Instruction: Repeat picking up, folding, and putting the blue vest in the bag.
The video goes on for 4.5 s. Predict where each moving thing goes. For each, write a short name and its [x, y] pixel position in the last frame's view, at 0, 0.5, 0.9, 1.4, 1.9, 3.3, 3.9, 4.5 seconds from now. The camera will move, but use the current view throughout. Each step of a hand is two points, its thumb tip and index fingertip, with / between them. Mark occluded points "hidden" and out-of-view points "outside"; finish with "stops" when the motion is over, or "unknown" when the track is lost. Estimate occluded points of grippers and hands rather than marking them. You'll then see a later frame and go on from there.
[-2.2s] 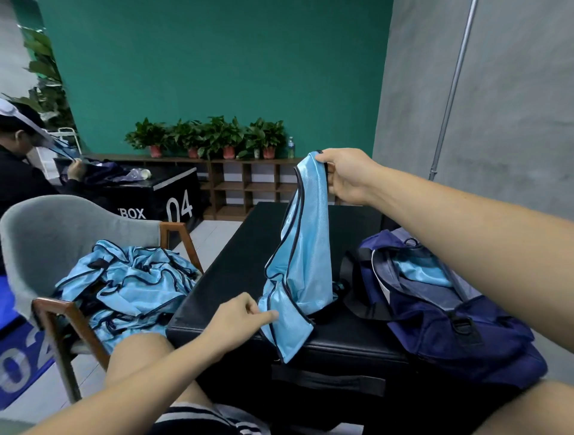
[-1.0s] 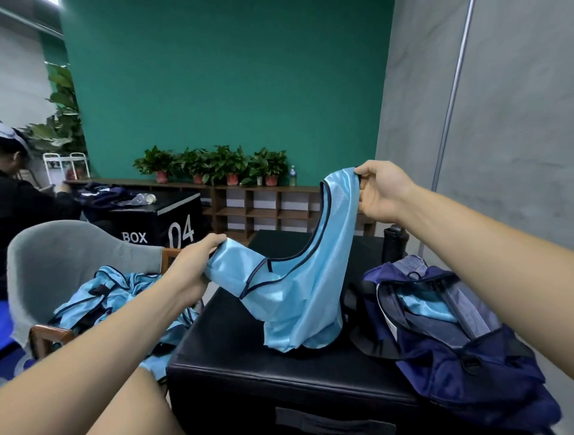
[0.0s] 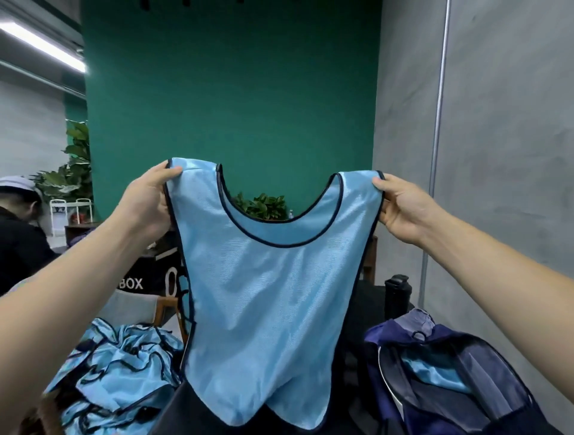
light blue vest with black trim: [269, 300] [279, 280] [301, 275] [287, 324] [279, 363] [277, 388] [275, 395] [275, 395]
left hand: [186, 169]/[191, 164] [172, 126]/[173, 119] [166, 108]/[160, 98] [192, 173]/[194, 176] [222, 246]/[219, 254] [244, 297]/[235, 290] [238, 349]/[240, 338] outside
right hand: [372, 181]/[360, 179] [398, 119]/[396, 120] [420, 86]/[427, 78] [369, 177]/[373, 174] [339, 256]/[336, 255] [337, 307]/[339, 308] [320, 342]/[317, 339] outside

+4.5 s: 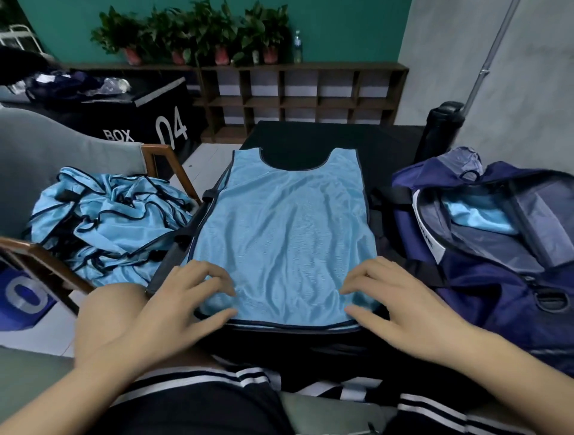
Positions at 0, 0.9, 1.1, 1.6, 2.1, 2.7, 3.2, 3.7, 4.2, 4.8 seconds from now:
light blue vest with black trim: [289, 240] [284, 241] [282, 241] [282, 238] [280, 232] [274, 207] [280, 203] [282, 209] [281, 214] [279, 206]
left hand: [235, 312]/[233, 297] [176, 314]/[174, 312] [186, 327]/[181, 312] [171, 306]/[177, 298] [158, 287]/[154, 281] [184, 160]/[185, 169] [218, 145]/[218, 154] [232, 158]/[230, 162] [232, 162]/[228, 159] [226, 146]/[224, 153]
right hand: [350, 309]/[344, 296] [357, 317]/[358, 320] [355, 326]/[359, 328] [367, 319]/[362, 309] [378, 299]/[375, 298] [371, 150]/[362, 149] [350, 135]/[348, 136] [340, 155]/[339, 155] [340, 159]/[341, 162] [342, 155]/[343, 159]

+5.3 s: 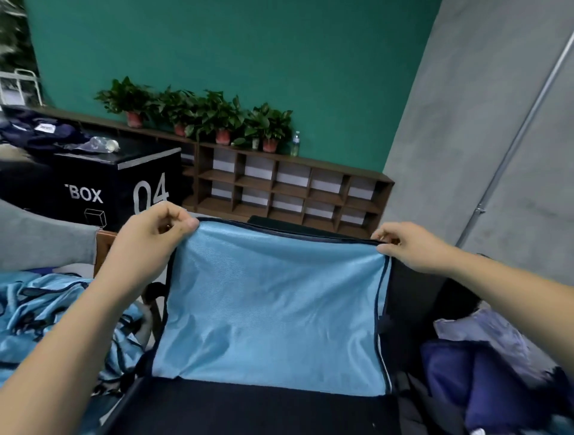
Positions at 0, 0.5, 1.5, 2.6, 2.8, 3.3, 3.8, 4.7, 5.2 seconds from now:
light blue vest with black trim: [274, 309] [258, 283] [255, 339] [288, 378] [286, 374] [283, 379] [304, 414] outside outside
left hand: [196, 219]/[193, 223] [164, 245]/[164, 250] [347, 429]/[330, 411] [244, 390]/[247, 390] [203, 388]/[215, 390] outside/[194, 420] [192, 413]/[221, 400] [239, 342]/[222, 367] [271, 420]/[259, 424]
right hand: [378, 248]/[374, 243] [374, 187]/[356, 180] [355, 263]/[339, 267] outside outside outside outside [393, 396]/[389, 380] outside

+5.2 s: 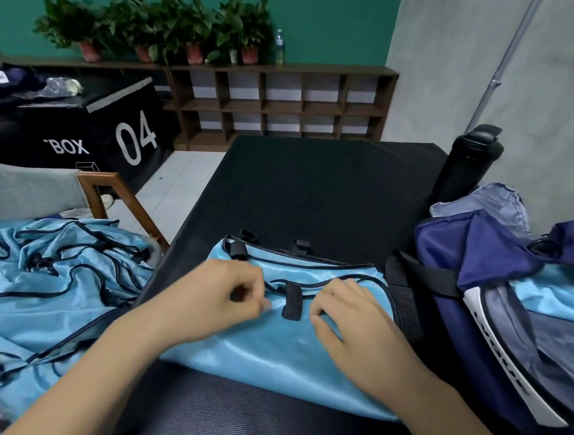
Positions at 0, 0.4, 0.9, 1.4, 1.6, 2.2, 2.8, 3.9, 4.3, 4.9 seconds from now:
light blue vest with black trim: [287, 327] [289, 322] [302, 322] [294, 311] [290, 305] [284, 287] [286, 277] [304, 306] [306, 298] [307, 303]
left hand: [263, 303]/[251, 306] [274, 311]/[289, 271] [291, 330]/[296, 292] [293, 369]/[302, 363] [254, 336]/[263, 333] [283, 396]/[288, 354] [269, 331]/[265, 323] [257, 281]/[255, 254] [254, 272]/[254, 247] [258, 284]/[259, 271]
right hand: [317, 316]/[321, 323] [318, 309]/[323, 264] [347, 299]/[347, 271] [350, 297]/[349, 279] [348, 299]/[353, 303] [305, 338]/[305, 312] [326, 347]/[316, 314] [358, 288]/[365, 272] [370, 298]/[374, 260] [330, 318]/[322, 320]

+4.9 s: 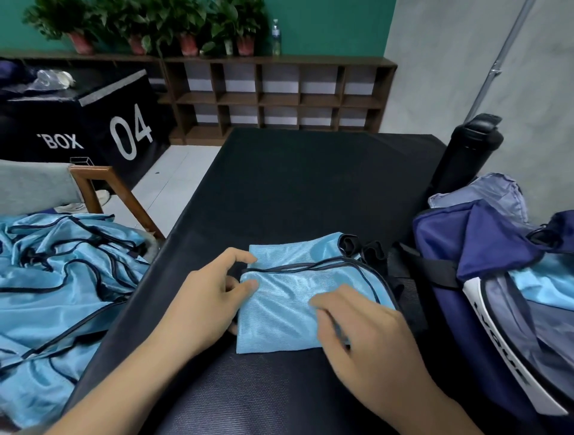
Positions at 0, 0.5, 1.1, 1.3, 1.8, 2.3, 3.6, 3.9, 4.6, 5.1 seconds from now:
light blue vest with black trim: [305, 294] [302, 299] [304, 299] [305, 302] [311, 301] [311, 296] [308, 319] [303, 320] [309, 333] [400, 301]
left hand: [255, 276]/[256, 263] [252, 291]/[256, 263] [271, 331]/[252, 317] [271, 340]/[241, 330] [277, 352]/[289, 338] [281, 343]/[284, 335] [270, 290]/[238, 311] [271, 291]/[238, 297] [265, 288]/[241, 297] [280, 277]/[263, 282]
right hand: [328, 309]/[320, 311] [311, 324]/[315, 315] [334, 301]/[335, 291] [334, 300]/[332, 285] [327, 317]/[323, 292] [287, 391]/[292, 332] [361, 294]/[371, 303] [336, 290]/[337, 256] [300, 327]/[313, 299] [394, 283]/[393, 266]

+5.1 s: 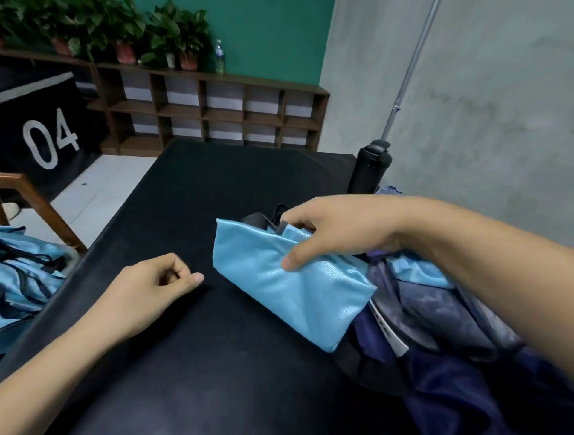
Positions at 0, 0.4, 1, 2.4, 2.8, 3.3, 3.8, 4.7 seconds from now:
light blue vest with black trim: [291, 280] [484, 235] [516, 306] [475, 301] [470, 300] [452, 289] [455, 285] [462, 295]
left hand: [203, 275]/[188, 281] [302, 263]/[294, 262] [469, 311]/[479, 301] [425, 284]/[427, 280] [407, 296]/[414, 265] [397, 330]/[412, 313] [387, 303]/[391, 309] [201, 318]/[209, 316]
right hand: [285, 266]/[289, 254] [450, 218]/[436, 199] [443, 287]/[425, 279] [517, 243]/[537, 259] [480, 276]/[465, 253] [429, 323]/[402, 303] [428, 317]/[385, 296] [329, 283]/[310, 271]

